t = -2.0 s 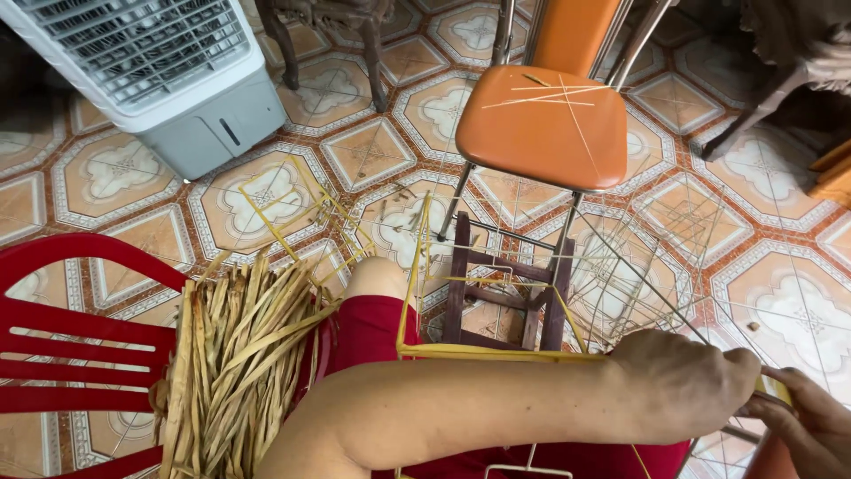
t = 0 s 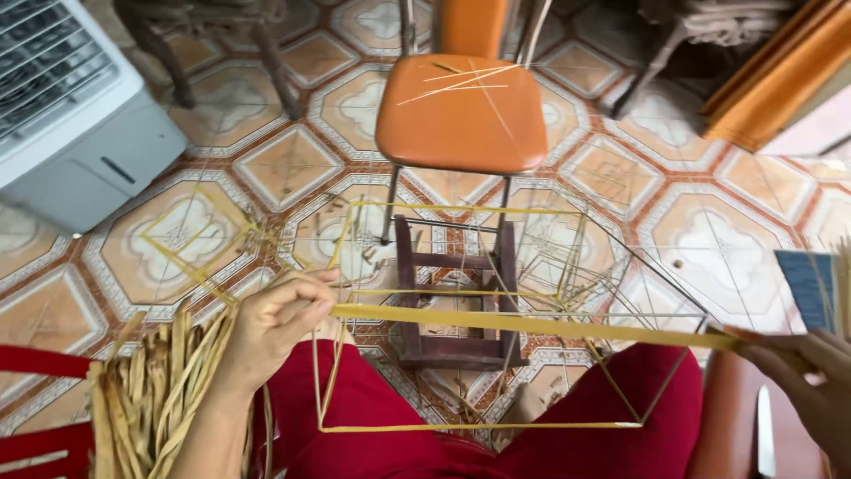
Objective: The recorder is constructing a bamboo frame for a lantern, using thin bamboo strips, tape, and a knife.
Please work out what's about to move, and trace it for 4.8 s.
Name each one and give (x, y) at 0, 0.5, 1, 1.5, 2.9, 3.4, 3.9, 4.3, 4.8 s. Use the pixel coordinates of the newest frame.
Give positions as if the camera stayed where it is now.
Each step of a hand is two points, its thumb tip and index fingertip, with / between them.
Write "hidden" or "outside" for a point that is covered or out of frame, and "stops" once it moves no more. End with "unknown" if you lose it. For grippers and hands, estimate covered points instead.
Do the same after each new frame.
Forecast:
box-shaped wire frame with yellow taped edges: (499, 319) (498, 324) (492, 319) (496, 320) (550, 341) (520, 341) (505, 358) stops
roll of yellow tape: (778, 355) (756, 333) (720, 319) (707, 313) (552, 393) (506, 419) (607, 382) (711, 343) (699, 347)
left hand: (328, 307)/(332, 306) (328, 305)/(332, 304) (372, 302)/(374, 294) (520, 306)/(495, 315) (494, 407)/(452, 374) (418, 412)/(427, 380) (391, 413)/(389, 405) (384, 404)/(375, 408) (482, 401)/(481, 383)
right hand: (751, 349)/(751, 336) (715, 329)/(739, 334) (689, 322)/(686, 307) (675, 317)/(675, 312) (552, 377)/(580, 374) (591, 430)/(564, 402) unknown

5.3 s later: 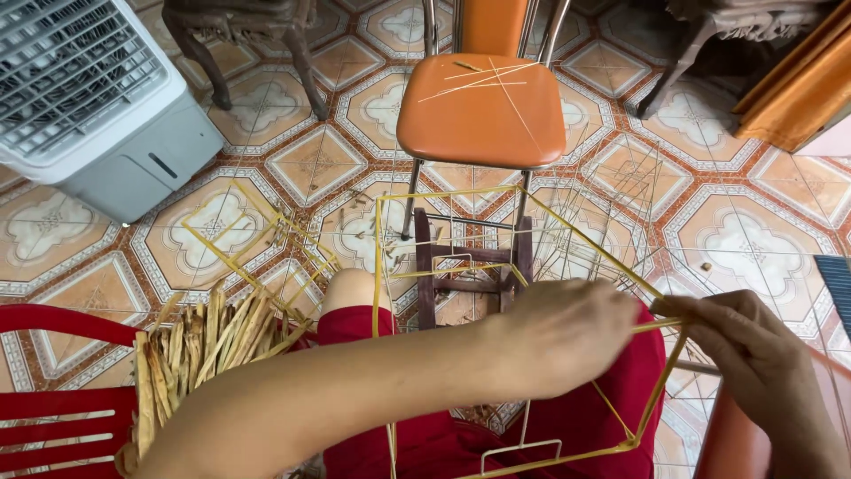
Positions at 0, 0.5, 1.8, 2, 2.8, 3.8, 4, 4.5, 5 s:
box-shaped wire frame with yellow taped edges: (519, 339) (516, 337) (507, 333) (507, 333) (504, 333) (508, 291) (512, 272) (487, 293) (446, 325)
roll of yellow tape: (711, 319) (712, 328) (750, 307) (766, 311) outside (295, 139) (382, 37) (568, 58) (446, 337)
knife with dark handle: (776, 447) (776, 447) (729, 431) (725, 429) (758, 325) (694, 385) (691, 421) (611, 398) hidden
left hand: (624, 337)/(598, 332) (708, 321)/(671, 300) (693, 319)/(726, 315) (706, 321)/(737, 318) (787, 209)/(821, 187) (328, 180)/(316, 143) (408, 79)/(388, 46) (560, 124)/(560, 82) (418, 407)/(422, 373)
right hand: (692, 335)/(679, 305) (736, 346)/(733, 323) unknown

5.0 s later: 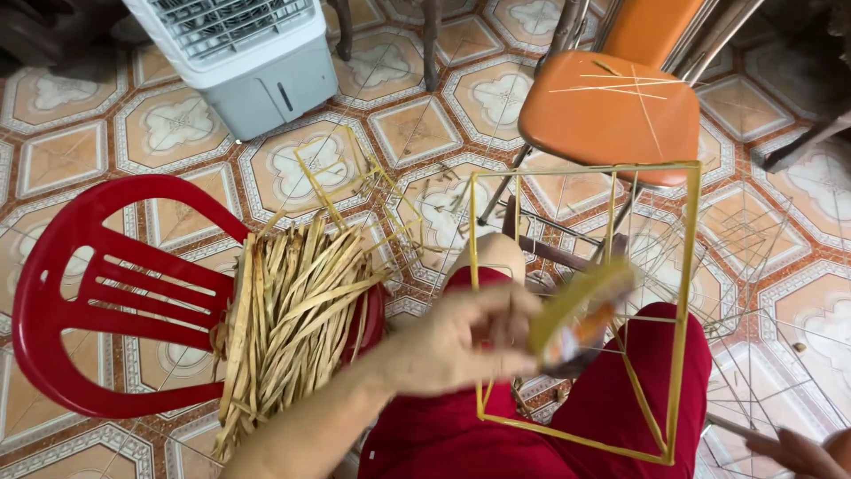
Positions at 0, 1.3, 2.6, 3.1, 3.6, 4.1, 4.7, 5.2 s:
box-shaped wire frame with yellow taped edges: (585, 306) (600, 312) (591, 306) (592, 312) (564, 310) (565, 308) (565, 311) (643, 284)
roll of yellow tape: (582, 317) (614, 346) (735, 346) (744, 365) (777, 365) (778, 352) (396, 167) (503, 220)
knife with dark handle: hidden (733, 340) (825, 335) (843, 357) (761, 374) (693, 389) (683, 320) (713, 431)
left hand: (537, 373)/(549, 343) (529, 327)/(528, 317) (613, 342)/(603, 325) (729, 347)/(709, 319) (721, 337)/(728, 339) (719, 340)/(743, 345) (431, 208)/(424, 192) (518, 267)/(521, 253)

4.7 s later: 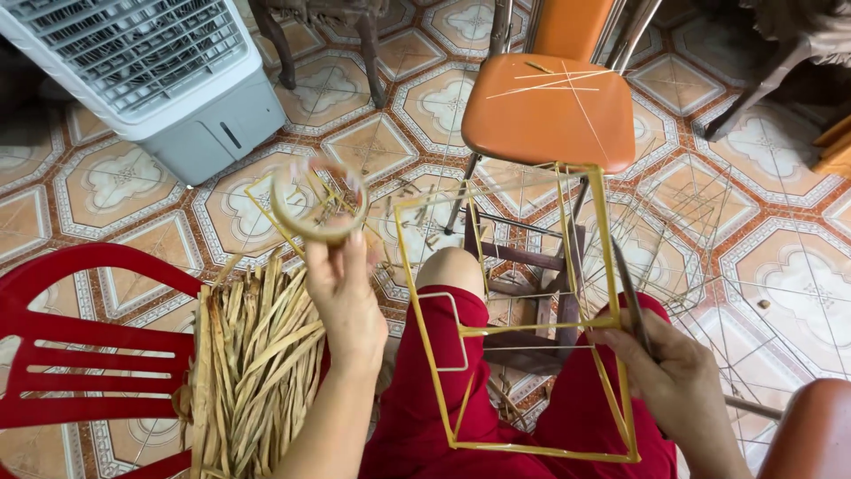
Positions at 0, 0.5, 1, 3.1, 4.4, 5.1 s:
box-shaped wire frame with yellow taped edges: (516, 313) (580, 278) (581, 282) (593, 289) (573, 292) (581, 293)
roll of yellow tape: (319, 197) (439, 232) (392, 239) (769, 354) (758, 353) (803, 369)
knife with dark handle: (630, 303) (674, 405) (786, 418) outside (842, 381) (705, 381)
left hand: (362, 233)/(354, 217) (460, 278)/(462, 263) (426, 293)/(426, 279) (517, 278)/(517, 268) (722, 343)/(723, 338) (752, 355)/(776, 358)
right hand: (610, 340)/(603, 325) (638, 396)/(634, 386) (702, 395)/(700, 376) (798, 380)/(801, 376) (782, 378)/(769, 368) (684, 383)/(671, 379)

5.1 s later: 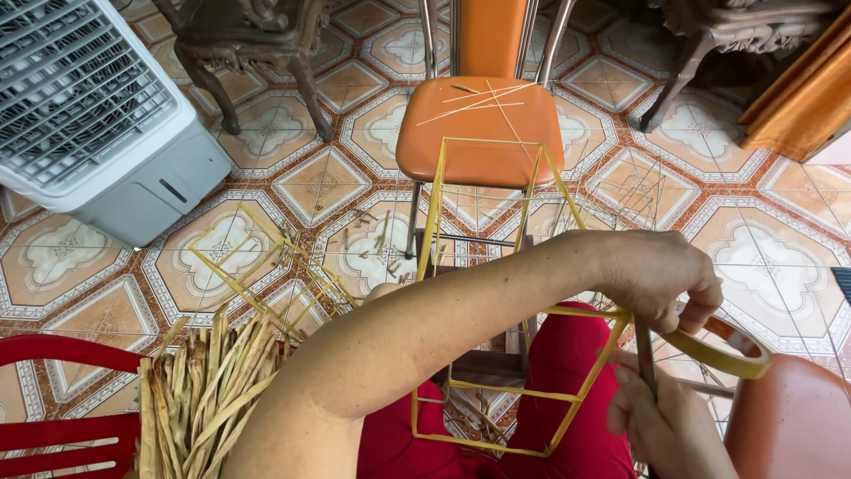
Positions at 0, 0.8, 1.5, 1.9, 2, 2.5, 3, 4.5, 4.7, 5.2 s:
box-shaped wire frame with yellow taped edges: (512, 299) (516, 302) (517, 276) (509, 272) (504, 266) (512, 263) (508, 277) (501, 270) (509, 271) (553, 256)
roll of yellow tape: (714, 343) (412, 142) (417, 178) (416, 221) (412, 222) (416, 225) (420, 224) (402, 142) (399, 105) (335, 136)
knife with dark handle: (646, 366) (688, 365) hidden hidden hidden hidden hidden hidden hidden hidden
left hand: (668, 336)/(690, 336) (415, 162)/(412, 156) (421, 229)/(428, 221) (417, 267)/(419, 256) (418, 270)/(417, 260) (415, 273)/(420, 266) (427, 270)/(426, 262) (412, 197)/(418, 189) (412, 163)/(419, 156) (365, 226)/(365, 208)
right hand: (626, 371)/(617, 368) (649, 365)/(618, 373) unknown

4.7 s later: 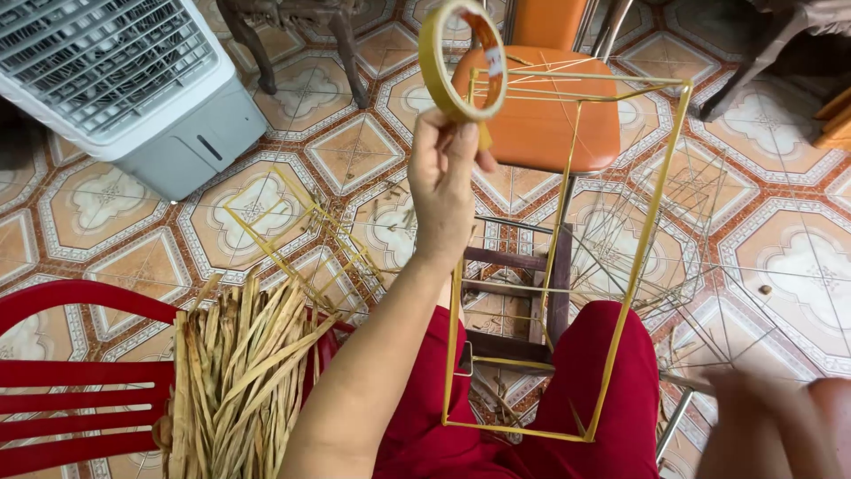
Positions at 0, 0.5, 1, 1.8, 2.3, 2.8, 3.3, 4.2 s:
box-shaped wire frame with yellow taped edges: (556, 253) (611, 240) (565, 255) (547, 283) (559, 276) (589, 281) stops
roll of yellow tape: (463, 61) (402, 88) (400, 271) outside outside (730, 472) (797, 464) (751, 427)
left hand: (469, 127)/(477, 121) (424, 190)/(426, 170) (393, 330)/(404, 315) outside/(491, 472) (449, 359)/(437, 348) (471, 374)/(459, 356) (454, 367)/(447, 347) (565, 419)/(547, 395)
right hand: (720, 313)/(713, 278) (711, 298)/(671, 316) (625, 385)/(606, 410) unknown

